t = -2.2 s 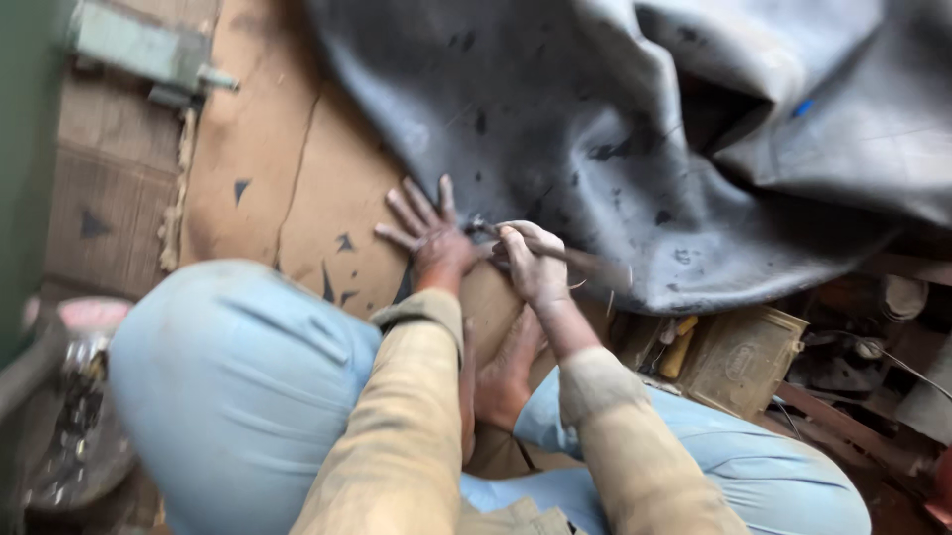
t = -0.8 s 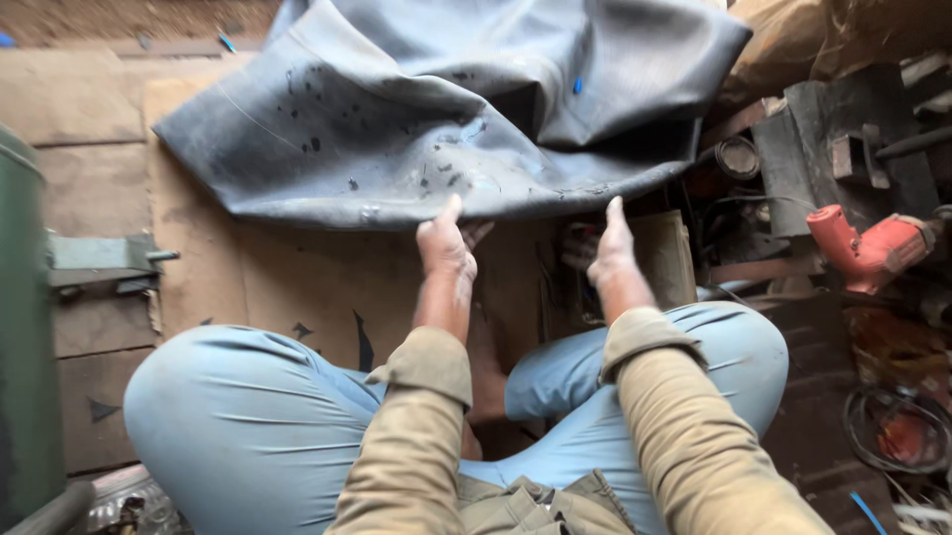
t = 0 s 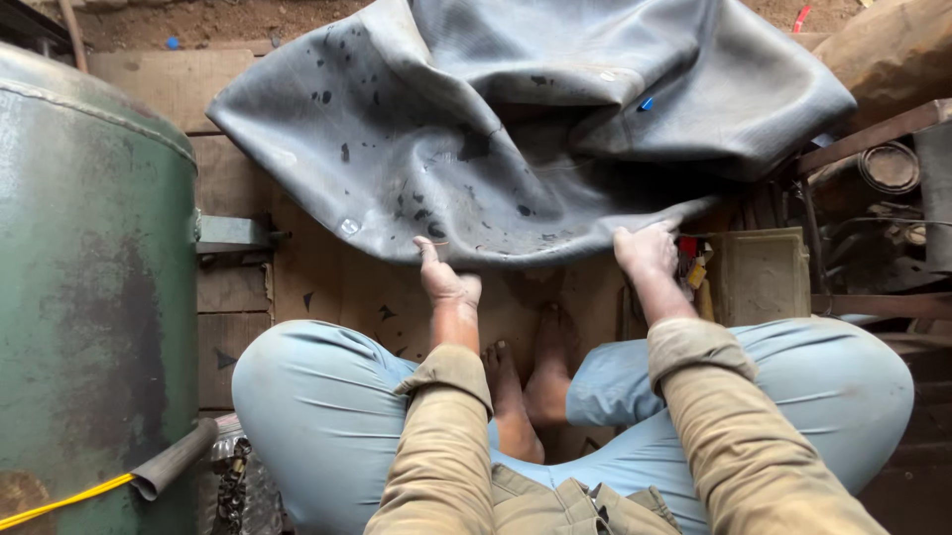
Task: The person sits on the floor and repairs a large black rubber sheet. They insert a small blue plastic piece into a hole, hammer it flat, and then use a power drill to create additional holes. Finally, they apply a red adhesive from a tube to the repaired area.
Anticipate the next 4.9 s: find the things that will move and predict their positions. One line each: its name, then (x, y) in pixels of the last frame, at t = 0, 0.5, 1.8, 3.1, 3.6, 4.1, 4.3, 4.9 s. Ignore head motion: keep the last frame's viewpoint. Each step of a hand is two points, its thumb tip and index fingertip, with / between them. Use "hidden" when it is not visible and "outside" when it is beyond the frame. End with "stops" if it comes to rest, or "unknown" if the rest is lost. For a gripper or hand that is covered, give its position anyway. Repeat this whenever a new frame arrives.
large black rubber sheet: (521, 126) (518, 117) (491, 138) (490, 177) (490, 164) (479, 173) (475, 171) (469, 167)
left hand: (412, 241)/(441, 226) (408, 65)/(465, 66) (406, 274)/(442, 263) (445, 253)/(463, 240) (441, 271)/(458, 258) (438, 273)/(456, 260) stops
right hand: (620, 232)/(664, 220) (548, 217)/(558, 216) (435, 170)/(426, 127) (626, 244)/(615, 240) (466, 273)/(469, 257) (465, 266)/(468, 257) (467, 238)/(470, 233) (477, 282)/(469, 270)

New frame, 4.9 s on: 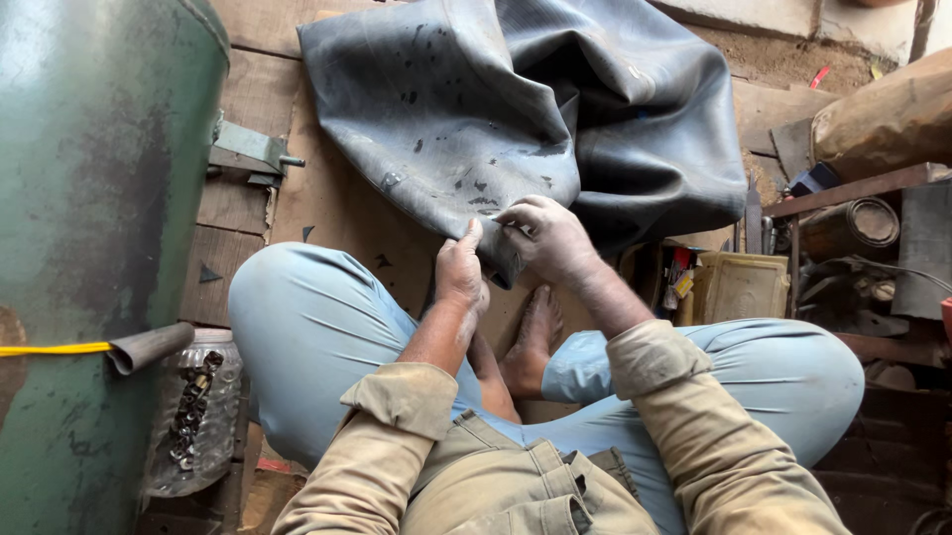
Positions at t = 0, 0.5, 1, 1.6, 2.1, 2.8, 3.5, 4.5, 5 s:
large black rubber sheet: (524, 122) (519, 120) (510, 125) (509, 125) (514, 122) (514, 124) (507, 125) (513, 121) (500, 119)
red power drill: (948, 318) (948, 318) (948, 318) (948, 318) (948, 318) (948, 318) hidden (608, 284) (592, 281)
left hand: (471, 218)/(482, 221) (501, 244)/(493, 239) (496, 235)/(491, 234) (500, 241)/(493, 238) (497, 231)/(492, 230) (496, 229)/(493, 228) (453, 199)/(473, 222) (456, 195)/(469, 197) (453, 195)/(474, 194)
right hand: (508, 231)/(503, 218) (516, 228)/(509, 215) (508, 226)/(509, 217) (512, 223)/(513, 213) (586, 169)/(575, 184) outside outside (654, 320)/(607, 330) (637, 307)/(593, 330)

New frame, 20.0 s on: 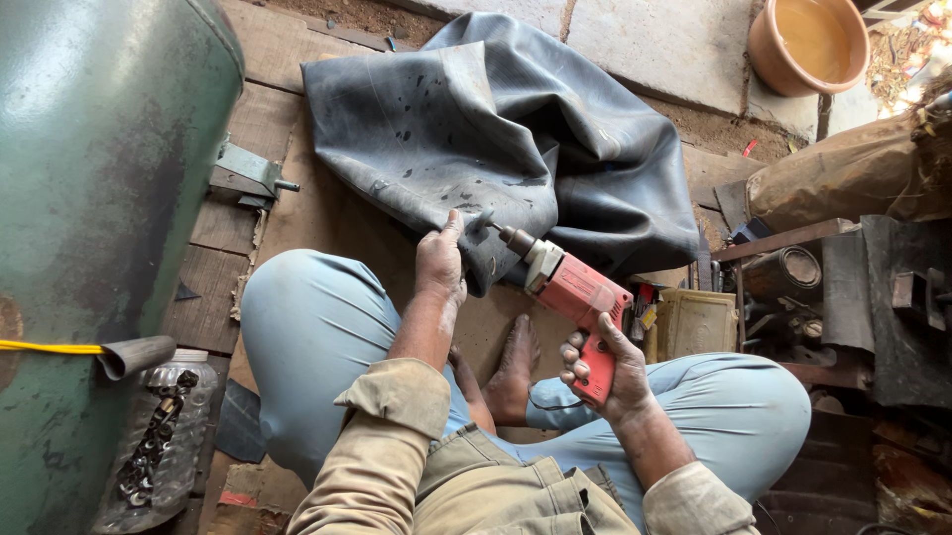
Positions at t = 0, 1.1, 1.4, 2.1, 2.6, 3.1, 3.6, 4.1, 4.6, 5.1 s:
large black rubber sheet: (498, 147) (498, 148) (498, 147) (498, 146) (499, 145) (494, 146) (499, 146) (499, 133) (507, 149) (524, 153)
red power drill: (576, 290) (569, 296) (570, 293) (566, 305) (574, 303) (561, 301) (636, 270) (638, 255) (647, 250) (718, 269)
left hand: (450, 209)/(468, 219) (449, 209)/(472, 216) (447, 208)/(469, 217) (441, 211)/(462, 214) (441, 211)/(462, 215) (438, 214)/(461, 218) (439, 220)/(459, 223) (433, 189)/(471, 190) (455, 210)/(461, 216) (446, 222)/(460, 230)
right hand: (611, 315)/(580, 338) (604, 322)/(574, 344) (606, 319)/(577, 338) (604, 324)/(573, 349) (611, 326)/(579, 349) (601, 322)/(567, 345) (675, 301)/(635, 304) (676, 281)/(636, 284) (687, 277)/(648, 273) (744, 293)/(695, 293)

